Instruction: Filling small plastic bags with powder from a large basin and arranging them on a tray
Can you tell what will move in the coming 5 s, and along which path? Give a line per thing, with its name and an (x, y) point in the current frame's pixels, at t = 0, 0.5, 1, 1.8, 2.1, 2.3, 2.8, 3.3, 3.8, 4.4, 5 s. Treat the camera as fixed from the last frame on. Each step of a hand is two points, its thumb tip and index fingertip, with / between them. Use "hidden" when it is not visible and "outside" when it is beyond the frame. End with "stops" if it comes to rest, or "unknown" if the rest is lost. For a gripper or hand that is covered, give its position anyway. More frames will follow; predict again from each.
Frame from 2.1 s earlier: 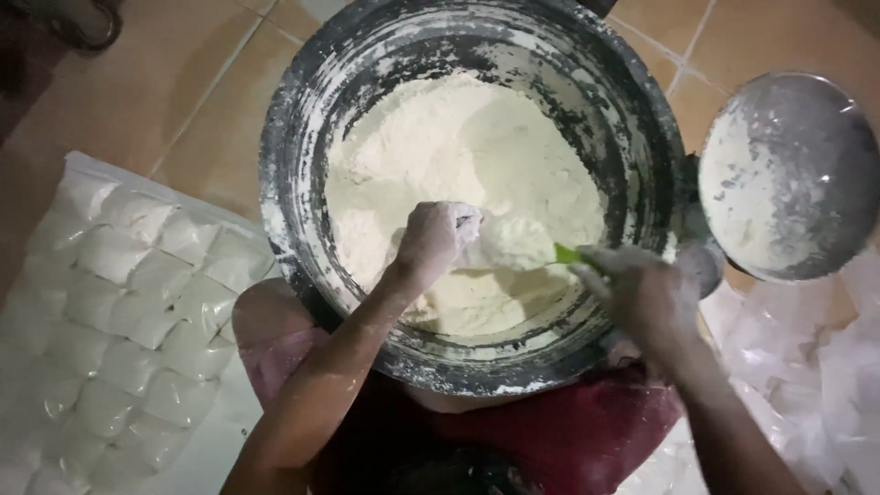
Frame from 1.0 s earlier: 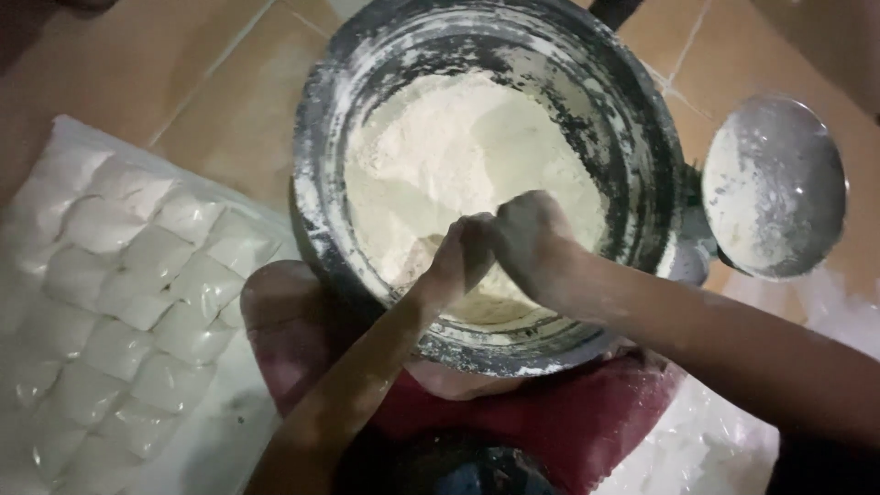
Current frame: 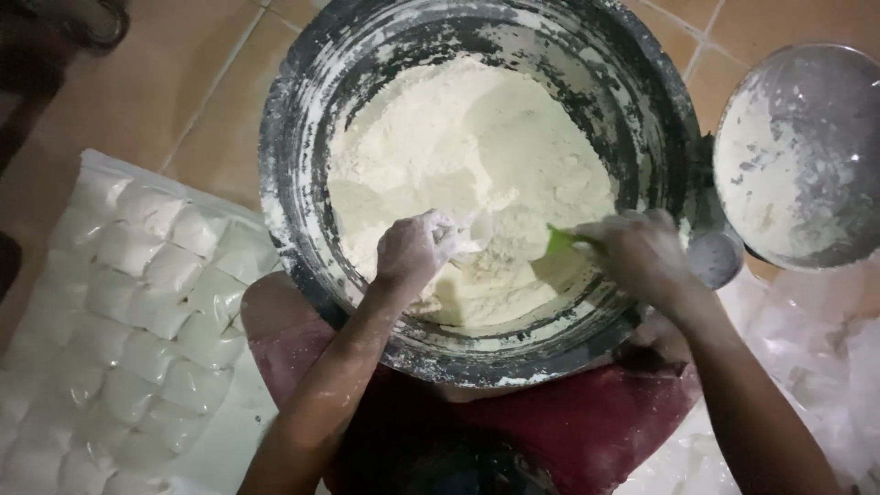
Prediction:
green plastic scoop: (555, 239) (491, 243) hidden hidden (528, 245) (510, 250) (561, 230) stops
small clear plastic bag: (458, 239) (458, 242) (452, 238) (443, 232) (452, 240) (451, 237) (459, 230) (436, 226) (421, 227) (740, 168) (780, 175)
left hand: (454, 236)/(449, 229) (458, 242)/(463, 235) (452, 239)/(457, 246) (447, 238)/(448, 232) (446, 240)/(445, 232) (445, 242)/(445, 231) (443, 236)/(448, 206) (435, 227)/(434, 211) (423, 218)/(416, 216) (855, 114)/(850, 107) outside/(870, 107)
right hand: (581, 251)/(575, 242) (521, 237)/(524, 242) (452, 226)/(458, 239) (481, 224)/(480, 241) (562, 229)/(563, 249) (517, 237)/(521, 236) (499, 226)/(508, 232) (466, 238)/(463, 217) (456, 243)/(458, 245) (878, 218)/(872, 214) outside

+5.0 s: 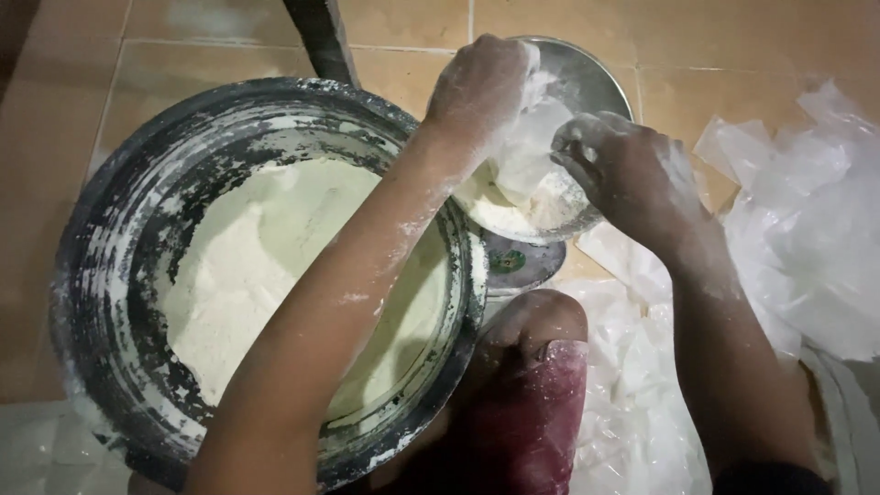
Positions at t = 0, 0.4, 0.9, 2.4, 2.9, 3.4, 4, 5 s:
green plastic scoop: (360, 293) (360, 293) (397, 285) (646, 98) (656, 93) (414, 294) (432, 287) (432, 287)
small clear plastic bag: (527, 144) (520, 146) (520, 146) (537, 153) (535, 146) (515, 145) (530, 145) (266, 301)
left hand: (527, 79)/(514, 82) (352, 193)/(346, 168) (283, 309)/(281, 290) (504, 83)/(506, 56) (502, 92)/(497, 63) (510, 106)/(519, 82) (525, 76)/(521, 73) (272, 328)/(266, 300)
right hand: (562, 159)/(570, 148) (449, 247)/(445, 230) (407, 268)/(411, 268) (689, 102)/(714, 91) (707, 110)/(722, 96) (423, 293)/(452, 289) (573, 166)/(585, 151) (248, 447)/(212, 439)

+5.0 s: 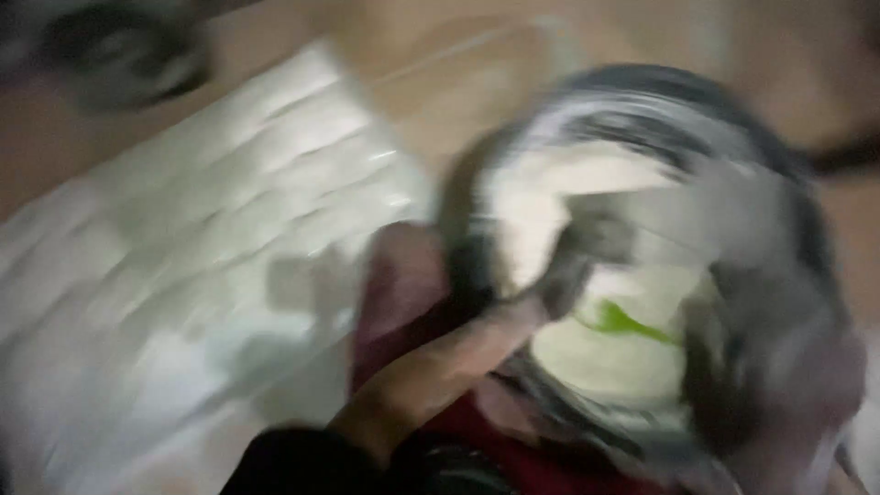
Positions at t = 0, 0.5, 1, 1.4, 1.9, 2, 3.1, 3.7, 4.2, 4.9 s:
small clear plastic bag: (660, 227) (355, 288) (156, 372) (102, 399) hidden hidden hidden hidden hidden hidden
small clear plastic bag: hidden hidden hidden hidden hidden hidden hidden outside (675, 337) (567, 282)
left hand: (617, 239)/(619, 217) (334, 278)/(357, 267) (114, 416)/(135, 394) (64, 433)/(62, 429) (281, 298)/(263, 281) (480, 337)/(481, 319) outside outside (633, 345)/(628, 329) (554, 273)/(550, 258)
right hand: (686, 316)/(705, 291) (358, 303)/(342, 268) (313, 372)/(308, 354) (375, 366)/(366, 350) (543, 473)/(540, 449) outside outside outside (662, 360)/(673, 349) (579, 308)/(586, 314)

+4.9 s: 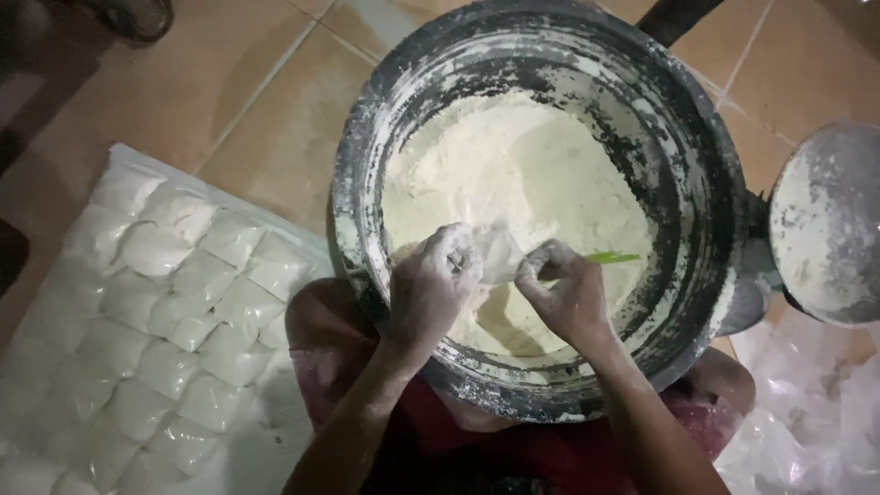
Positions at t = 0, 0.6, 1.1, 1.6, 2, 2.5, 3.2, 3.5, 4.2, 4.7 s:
green plastic scoop: (584, 260) (564, 271) (584, 257) (543, 248) (611, 270) (542, 238) (619, 218) (546, 275) (584, 255) (579, 257)
small clear plastic bag: (495, 254) (496, 196) (485, 192) (497, 212) (503, 226) (511, 232) (505, 219) (497, 220) (492, 233) (495, 222)
left hand: (475, 255)/(466, 240) (490, 190)/(480, 184) (482, 185)/(471, 183) (501, 209)/(504, 203) (510, 220)/(513, 217) (515, 217)/(507, 236) (507, 216)/(499, 225) (496, 214)/(496, 222) (496, 233)/(501, 229) (502, 221)/(506, 230)
right hand: (518, 272)/(528, 273) (586, 271)/(596, 263) (616, 255)/(608, 255) (553, 256)/(558, 258) (637, 294)/(631, 275) (562, 244)/(570, 249) (643, 233)/(649, 232) (573, 269)/(544, 267) (604, 271)/(604, 260) (517, 230)/(524, 241)

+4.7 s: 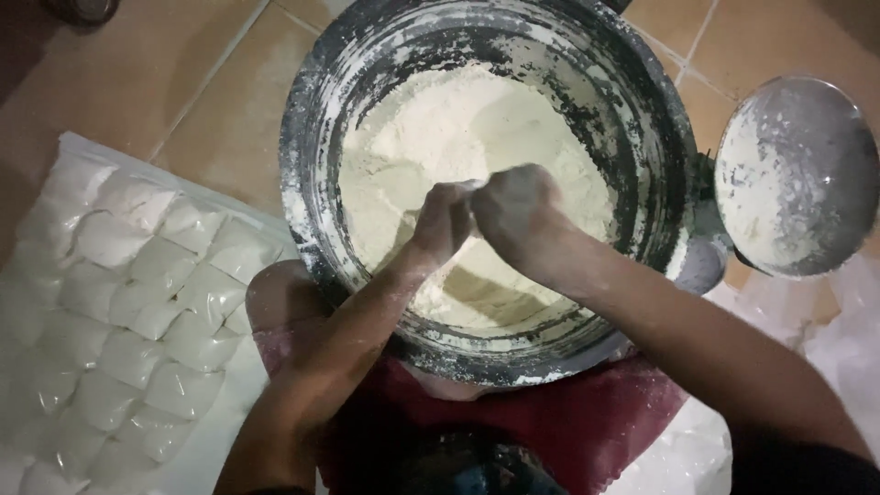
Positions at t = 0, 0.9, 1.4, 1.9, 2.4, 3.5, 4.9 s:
green plastic scoop: (554, 230) (548, 233) (592, 242) (592, 242) (592, 242) (517, 238) outside
small clear plastic bag: (472, 199) (472, 206) (476, 205) (849, 167) (828, 192) (792, 169) (825, 189)
left hand: (476, 197)/(482, 207) (467, 194)/(469, 193) (480, 195)/(479, 191) outside outside/(870, 155) (449, 138)/(421, 100) (879, 117)/(870, 106)
right hand: (492, 205)/(499, 216) (572, 229)/(572, 228) (506, 221)/(508, 224) outside outside (531, 253)/(540, 244) outside

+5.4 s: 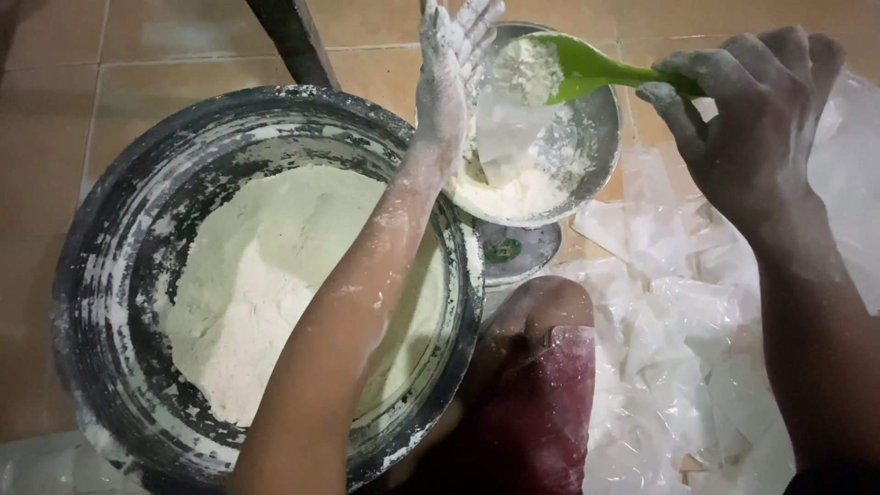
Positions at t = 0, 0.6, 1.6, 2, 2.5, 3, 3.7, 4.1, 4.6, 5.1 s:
green plastic scoop: (605, 71) (506, 222) (400, 323) stops
small clear plastic bag: (506, 127) (483, 129) (425, 149) (257, 232) (242, 292) (186, 406) outside outside hidden hidden
left hand: (430, 24)/outside (415, 64)/(433, 39) (394, 78)/(398, 69) (91, 262)/(67, 219) (192, 348)/(227, 315) (195, 410)/(184, 396) outside outside outside (590, 376)/(600, 360)
right hand: (637, 78)/(672, 67) (558, 228)/(572, 210) (412, 155)/(412, 83) (247, 207)/(257, 210) (166, 325)/(174, 303) (156, 456)/(126, 459) outside outside (325, 480)/(323, 465) (670, 353)/(674, 353)

